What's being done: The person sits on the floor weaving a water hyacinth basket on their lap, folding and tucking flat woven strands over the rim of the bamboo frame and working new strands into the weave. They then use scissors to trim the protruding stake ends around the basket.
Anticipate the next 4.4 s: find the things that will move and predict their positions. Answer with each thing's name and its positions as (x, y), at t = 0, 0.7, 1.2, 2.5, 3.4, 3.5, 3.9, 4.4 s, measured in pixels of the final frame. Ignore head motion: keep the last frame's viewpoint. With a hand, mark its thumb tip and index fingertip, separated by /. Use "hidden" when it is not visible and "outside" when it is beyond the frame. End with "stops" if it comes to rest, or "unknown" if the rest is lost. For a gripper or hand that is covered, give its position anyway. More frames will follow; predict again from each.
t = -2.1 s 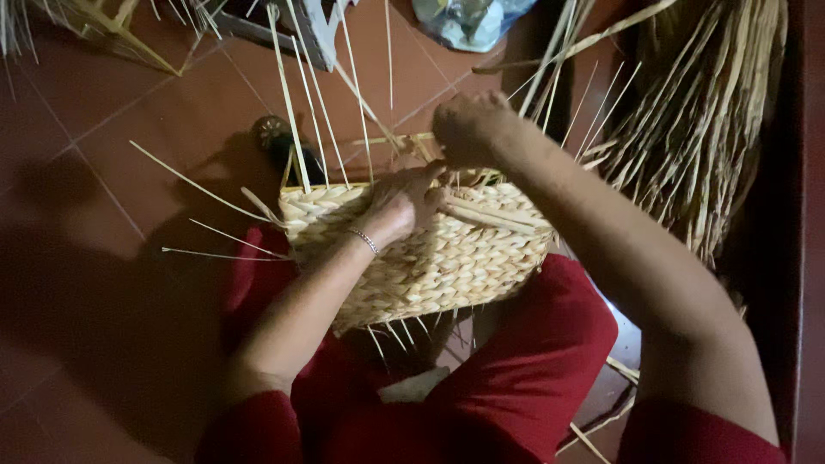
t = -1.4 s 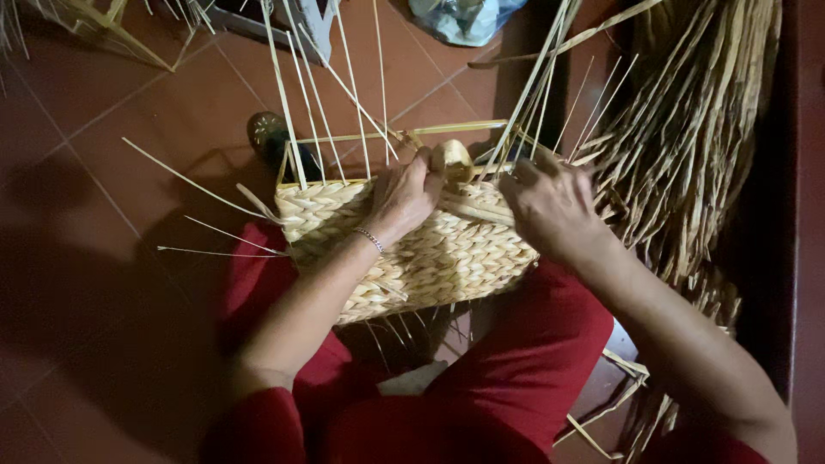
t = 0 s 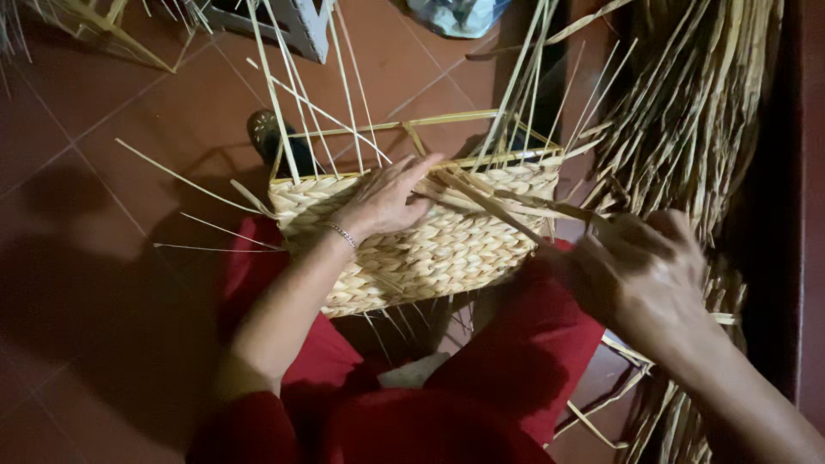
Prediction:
flat water hyacinth weaving strands: (496, 206) (514, 203) (519, 196) (482, 172) (462, 176) (462, 175) (466, 182) (468, 190)
left hand: (431, 194)/(441, 153) (438, 180)/(440, 166) (463, 169)/(448, 170) (440, 173)/(445, 169) (445, 187)/(444, 184) (439, 199)/(433, 199) (446, 186)/(441, 178) (443, 162)/(426, 163)
right hand: (560, 262)/(584, 264) (546, 230)/(546, 222) (468, 229)/(468, 211) (504, 167)/(503, 160) (463, 173)/(480, 161) (463, 167)/(483, 158) (467, 180)/(491, 169) (474, 191)/(474, 188)

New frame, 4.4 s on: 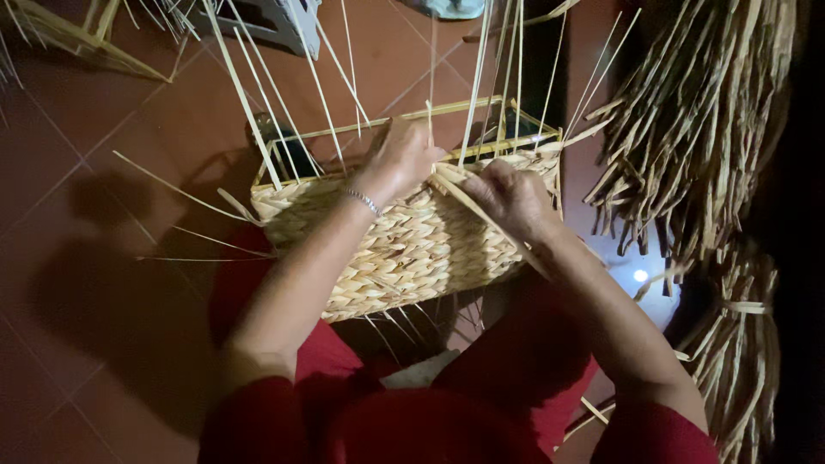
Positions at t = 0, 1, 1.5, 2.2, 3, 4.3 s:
flat water hyacinth weaving strands: (467, 180) (473, 166) (484, 185) (473, 184) (469, 179) (512, 154)
left hand: (441, 152)/(424, 154) (446, 148)/(437, 144) (445, 151)/(437, 155) (446, 153)/(431, 165) (449, 151)/(431, 163) (466, 179)/(457, 174)
right hand: (471, 182)/(472, 178) (495, 155)/(510, 147) (474, 229)/(480, 221) (490, 189)/(489, 168) (484, 196)/(476, 183) (547, 143)/(547, 147)

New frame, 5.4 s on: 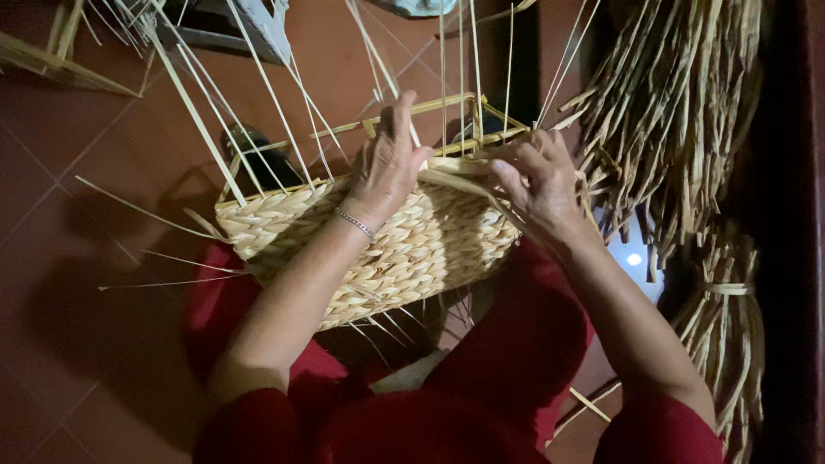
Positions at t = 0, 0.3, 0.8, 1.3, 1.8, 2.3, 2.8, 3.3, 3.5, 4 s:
woven water hyacinth basket: (376, 232) (375, 230) (371, 232) (374, 233) (371, 231) (371, 232) (369, 235) (353, 250) (357, 251) (363, 250)
flat water hyacinth weaving strands: (464, 170) (476, 171) (520, 154) (476, 156) (481, 164) (498, 165) (498, 174) (442, 183) (456, 192) (463, 186)
left hand: (425, 147)/(414, 108) (427, 153)/(438, 149) (441, 189)/(448, 160) (437, 164)/(434, 165) (430, 166)/(430, 168) (441, 155)/(436, 159) (427, 159)/(424, 160) (349, 164)/(351, 163) (364, 177)/(364, 177) (378, 175)/(374, 175)
right hand: (489, 172)/(490, 161) (484, 206)/(486, 185) (492, 159)/(485, 152) (485, 149)/(489, 139) (464, 161)/(472, 153) (550, 162)/(551, 163) (496, 207)/(511, 180) (495, 195)/(483, 193) (499, 201)/(488, 195) (536, 180)/(532, 165)

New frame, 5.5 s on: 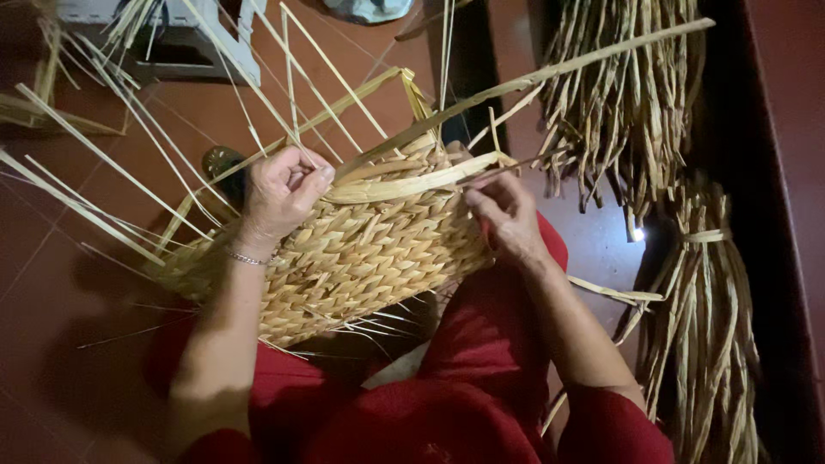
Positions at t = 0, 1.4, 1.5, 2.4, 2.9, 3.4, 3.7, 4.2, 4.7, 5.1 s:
flat water hyacinth weaving strands: (419, 174) (446, 169) (446, 167) (465, 156) (427, 132) (439, 147) (425, 154) (438, 179) (448, 173) (453, 166)
left hand: (325, 172)/(323, 173) (378, 162)/(377, 166) (383, 159)/(377, 163) (394, 152)/(387, 141) (414, 197)/(403, 180) (392, 164)/(384, 162) (398, 184)/(391, 187) (392, 144)/(382, 141) (398, 150)/(408, 141) (406, 170)/(414, 146)
right hand: (472, 189)/(477, 174) (506, 203)/(510, 207) (499, 218)/(508, 214) (532, 154)/(544, 149) (458, 96)/(456, 92) (465, 143)/(460, 121) (432, 142)/(450, 132) (441, 175)/(468, 173) (461, 195)/(449, 168) (483, 161)/(477, 150)

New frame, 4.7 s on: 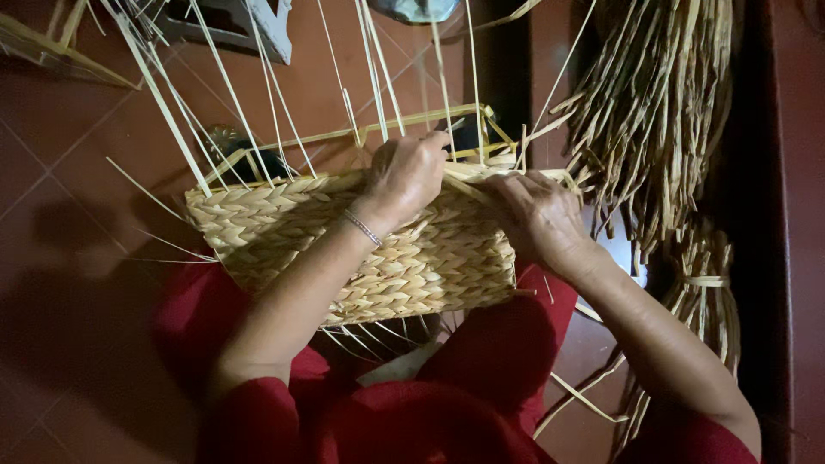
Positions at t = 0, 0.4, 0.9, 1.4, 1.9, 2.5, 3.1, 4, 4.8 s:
flat water hyacinth weaving strands: (480, 183) (491, 177) (494, 158) (505, 158) (492, 160) (477, 172) (489, 176) (497, 158) (490, 164)
left hand: (433, 153)/(444, 145) (441, 173)/(453, 151) (455, 193)/(457, 160) (476, 181)/(478, 150) (453, 159)/(452, 159) (442, 175)/(437, 177) (449, 147)/(433, 100) (475, 191)/(473, 168) (457, 173)/(459, 170)
right hand: (491, 206)/(485, 178) (523, 178)/(519, 166) (527, 141)/(527, 146) (517, 161)/(524, 177) (511, 162)/(515, 158) (493, 157)/(501, 152) (509, 193)/(523, 176) (505, 154)/(527, 138) (487, 157)/(514, 145)

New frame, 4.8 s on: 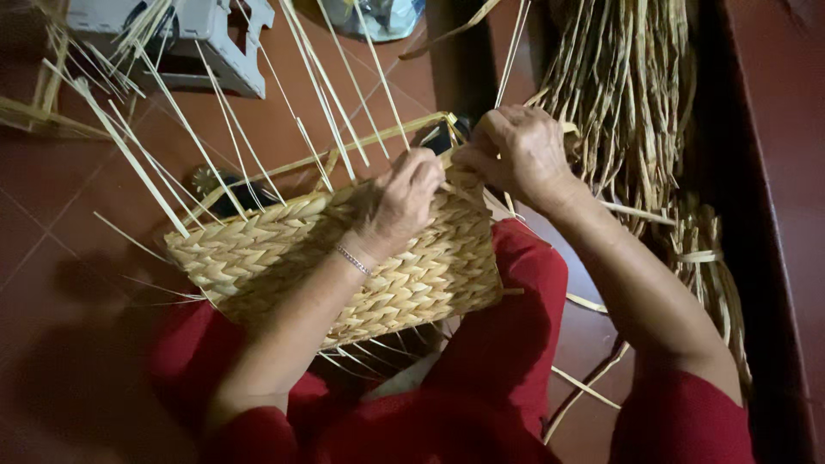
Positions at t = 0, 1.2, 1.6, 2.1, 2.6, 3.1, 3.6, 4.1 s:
flat water hyacinth weaving strands: (464, 165) (489, 160) (469, 155) (470, 160) (474, 166) (480, 171) (455, 182) (455, 181)
left hand: (434, 178)/(435, 175) (446, 172)/(454, 163) (455, 161)/(443, 142) (455, 159)/(456, 148) (442, 183)/(445, 160) (475, 192)/(441, 169) (417, 198)/(416, 179) (448, 198)/(439, 169)
right hand: (460, 158)/(485, 143) (521, 146)/(522, 137) (480, 167)/(478, 152) (468, 163)/(463, 164) (461, 161)/(451, 165) (463, 167)/(450, 161) (466, 160)/(455, 161) (473, 165)/(472, 157)

